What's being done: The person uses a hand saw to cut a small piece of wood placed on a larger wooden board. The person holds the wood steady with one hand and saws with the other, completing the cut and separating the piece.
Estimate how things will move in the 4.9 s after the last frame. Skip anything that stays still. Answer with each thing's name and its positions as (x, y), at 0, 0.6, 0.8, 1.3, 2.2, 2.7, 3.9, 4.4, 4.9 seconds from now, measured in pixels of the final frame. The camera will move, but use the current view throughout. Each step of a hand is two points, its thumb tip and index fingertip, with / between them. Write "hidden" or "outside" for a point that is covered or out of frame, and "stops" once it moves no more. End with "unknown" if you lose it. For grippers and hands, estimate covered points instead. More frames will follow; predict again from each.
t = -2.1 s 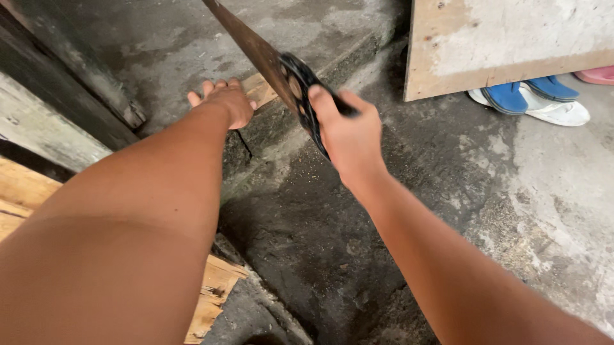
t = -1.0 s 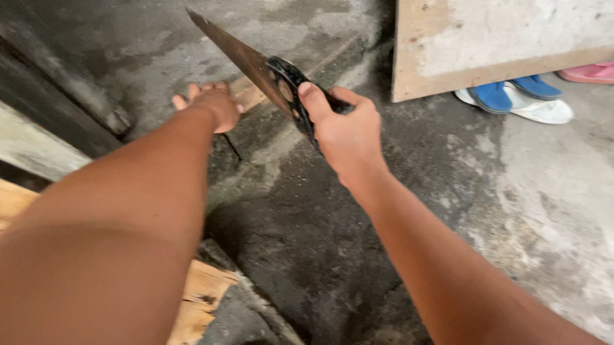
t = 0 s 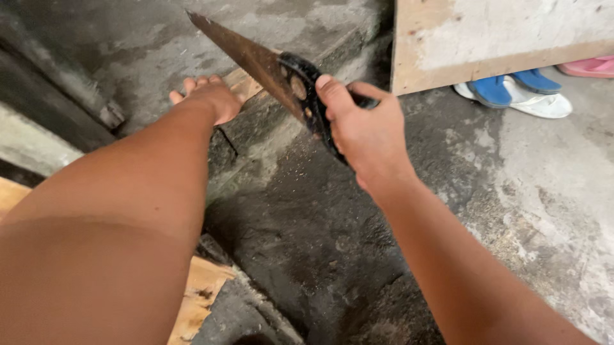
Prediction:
hand saw with black handle: (274, 77) (260, 71) (255, 64) (268, 80) (261, 68) (269, 76) (259, 64) (273, 72) (289, 58)
right hand: (325, 81)/(334, 121) (308, 90)/(312, 120) (298, 71)/(302, 102) (314, 100)/(319, 132) (301, 56)/(317, 77) (312, 73)/(314, 103) (293, 61)/(312, 80) (319, 88)/(326, 126) (328, 68)/(326, 103)

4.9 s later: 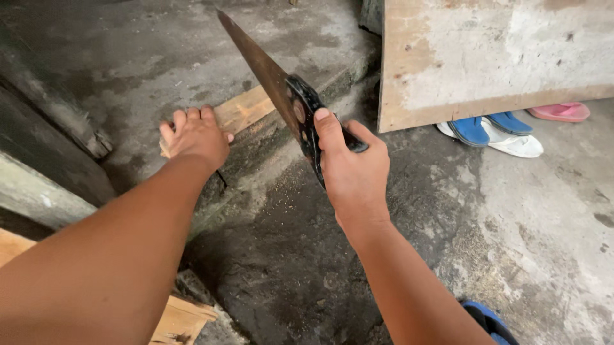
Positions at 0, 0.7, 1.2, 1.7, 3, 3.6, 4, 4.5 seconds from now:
hand saw with black handle: (284, 98) (279, 98) (279, 100) (275, 101) (292, 105) (279, 103) (269, 104) (278, 106)
right hand: (322, 110)/(319, 141) (314, 124)/(333, 141) (303, 143)/(311, 179) (301, 148)/(311, 179) (323, 137)/(321, 167) (319, 130)/(322, 153) (312, 127)/(315, 161) (321, 126)/(323, 156)

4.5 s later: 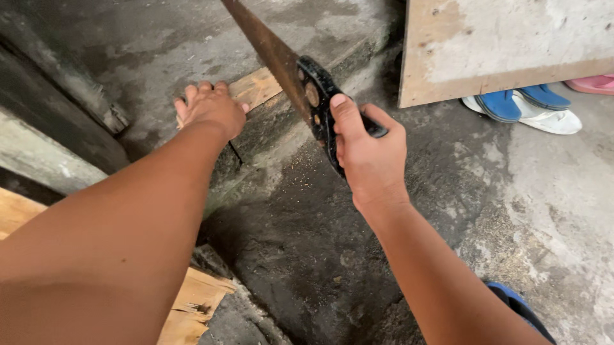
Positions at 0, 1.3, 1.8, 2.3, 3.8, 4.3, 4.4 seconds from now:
hand saw with black handle: (293, 77) (268, 75) (272, 83) (243, 18) (275, 73) (297, 37) (300, 28)
left hand: (243, 106)/(221, 89) (238, 112)/(223, 90) (244, 109)/(219, 83) (240, 86)/(232, 75) outside/(351, 58) outside/(360, 9) outside/(361, 2)
right hand: (338, 97)/(339, 130) (309, 82)/(315, 115) (313, 106)/(318, 131) (295, 28)/(309, 67) (335, 37)/(340, 73) (366, 5)/(359, 36) outside/(373, 27)

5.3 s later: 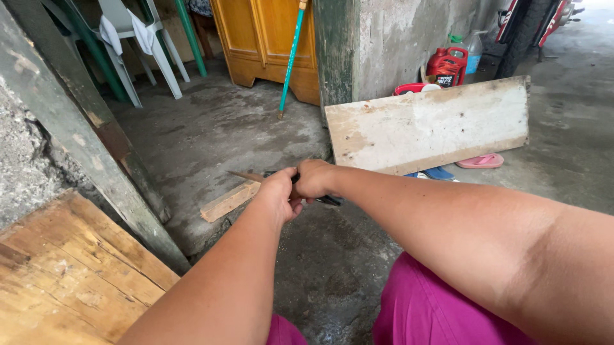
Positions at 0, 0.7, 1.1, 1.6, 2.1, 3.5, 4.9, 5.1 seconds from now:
left hand: (293, 166)/(300, 176) (293, 168)/(297, 173) (291, 163)/(296, 169) (292, 165)/(298, 172) (291, 165)/(296, 170) (288, 167)/(292, 173) (287, 162)/(293, 164) (286, 160)/(292, 163)

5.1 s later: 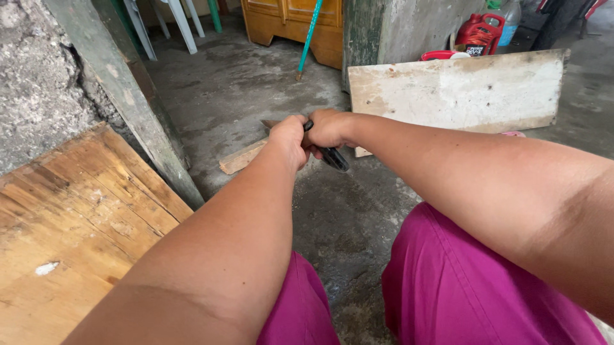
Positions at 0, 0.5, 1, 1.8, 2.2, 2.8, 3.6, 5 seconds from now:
hand saw with black handle: (299, 137) (284, 99) (280, 113) (279, 117) (270, 126) (262, 124) (241, 122) (192, 154)
stained brown plywood sheet: (69, 249) (69, 249) (69, 249) (69, 249) (69, 249) (69, 249) (69, 249) (16, 337)
left hand: (306, 118)/(312, 122) (299, 97)/(303, 108) (262, 141)/(259, 146) (248, 162)/(242, 160) (248, 163)/(243, 154) (259, 161)/(247, 146) (248, 174)/(246, 169) (35, 180)/(27, 156)
right hand: (302, 147)/(306, 148) (301, 119)/(305, 107) (290, 103)/(304, 114) (297, 110)/(307, 124) (292, 127)/(298, 138) (283, 128)/(290, 141) (258, 126)/(263, 134) (206, 163)/(215, 182)

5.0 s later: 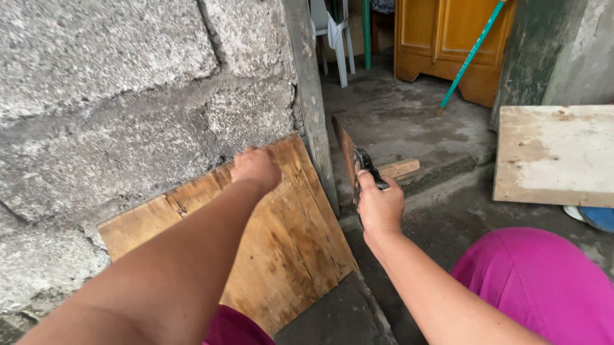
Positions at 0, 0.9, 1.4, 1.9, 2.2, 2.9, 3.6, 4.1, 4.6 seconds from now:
hand saw with black handle: (353, 163) (349, 167) (392, 133) (419, 105) (429, 91) (391, 101) (388, 107) (377, 101) (381, 102)
stained brown plywood sheet: (245, 247) (241, 255) (282, 222) (305, 223) (304, 216) (301, 216) (295, 213) stops
left hand: (269, 166)/(265, 154) (244, 191)/(239, 170) (292, 166)/(294, 141) (320, 167)/(329, 143) (321, 161)/(327, 138) (328, 138)/(327, 136) (341, 137)/(343, 132) (350, 134)/(341, 129) (350, 135)/(345, 130)
right hand: (361, 170)/(363, 183) (359, 174)/(362, 186) (398, 149)/(402, 163) (439, 133)/(442, 146) (453, 120)/(451, 136) (426, 111)/(427, 135) (414, 117)/(414, 137) (401, 116)/(406, 134) (401, 110)/(408, 130)

